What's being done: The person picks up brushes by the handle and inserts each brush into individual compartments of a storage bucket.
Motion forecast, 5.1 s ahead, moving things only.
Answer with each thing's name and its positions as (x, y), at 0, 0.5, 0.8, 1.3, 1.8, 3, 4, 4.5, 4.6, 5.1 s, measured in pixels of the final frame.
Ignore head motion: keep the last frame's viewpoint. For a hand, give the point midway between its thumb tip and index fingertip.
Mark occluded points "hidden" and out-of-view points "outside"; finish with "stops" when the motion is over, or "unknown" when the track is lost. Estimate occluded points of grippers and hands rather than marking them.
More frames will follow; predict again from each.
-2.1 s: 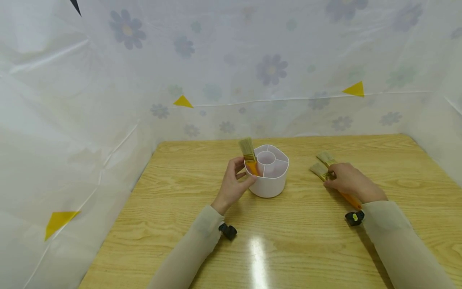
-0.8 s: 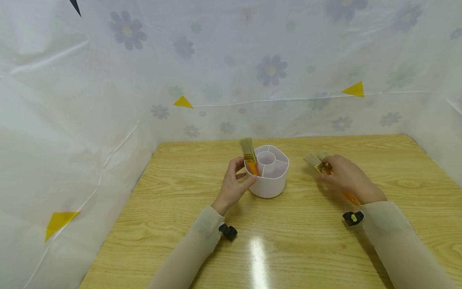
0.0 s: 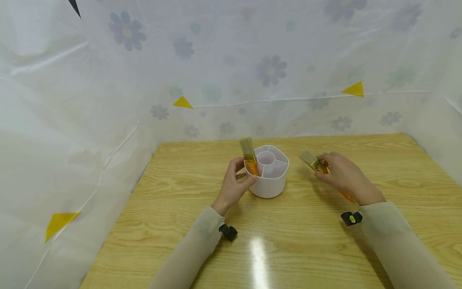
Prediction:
orange-handled paintbrush: (323, 169) (321, 168) (320, 167) (320, 166) (318, 164) (312, 162) (302, 163) (297, 159) (295, 158) (289, 154)
right hand: (319, 166) (317, 165) (316, 165) (317, 164) (315, 162) (306, 160) (297, 161) (292, 157) (290, 156) (284, 152)

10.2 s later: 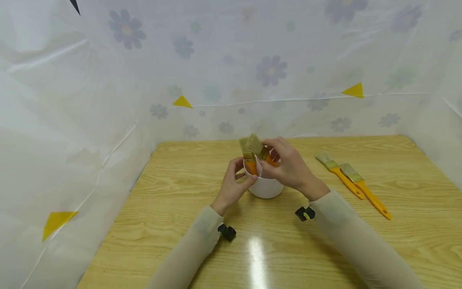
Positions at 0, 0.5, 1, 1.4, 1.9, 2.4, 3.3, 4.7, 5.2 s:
orange-handled paintbrush: (268, 158) (269, 160) (269, 162) (270, 164) (269, 167) (268, 169) (266, 172) stops
right hand: (262, 154) (264, 155) (264, 159) (265, 160) (264, 164) (264, 167) (263, 169) (266, 169) (274, 168)

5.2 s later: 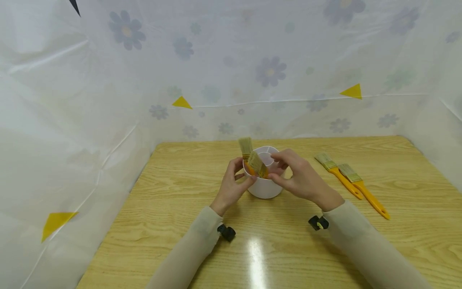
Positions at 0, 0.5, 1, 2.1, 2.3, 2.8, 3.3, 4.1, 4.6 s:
right hand: (273, 168) (281, 169) (287, 167) (297, 163) (297, 163) (300, 162) (303, 161) (307, 158) (310, 157)

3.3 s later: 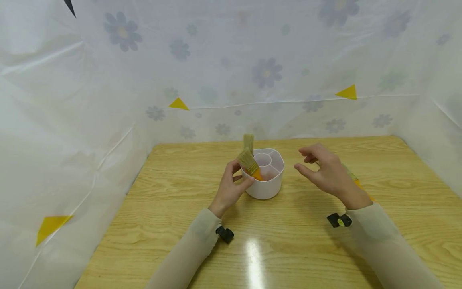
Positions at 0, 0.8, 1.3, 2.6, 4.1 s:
right hand: (300, 161) (304, 159) (306, 158) (313, 156) (318, 158)

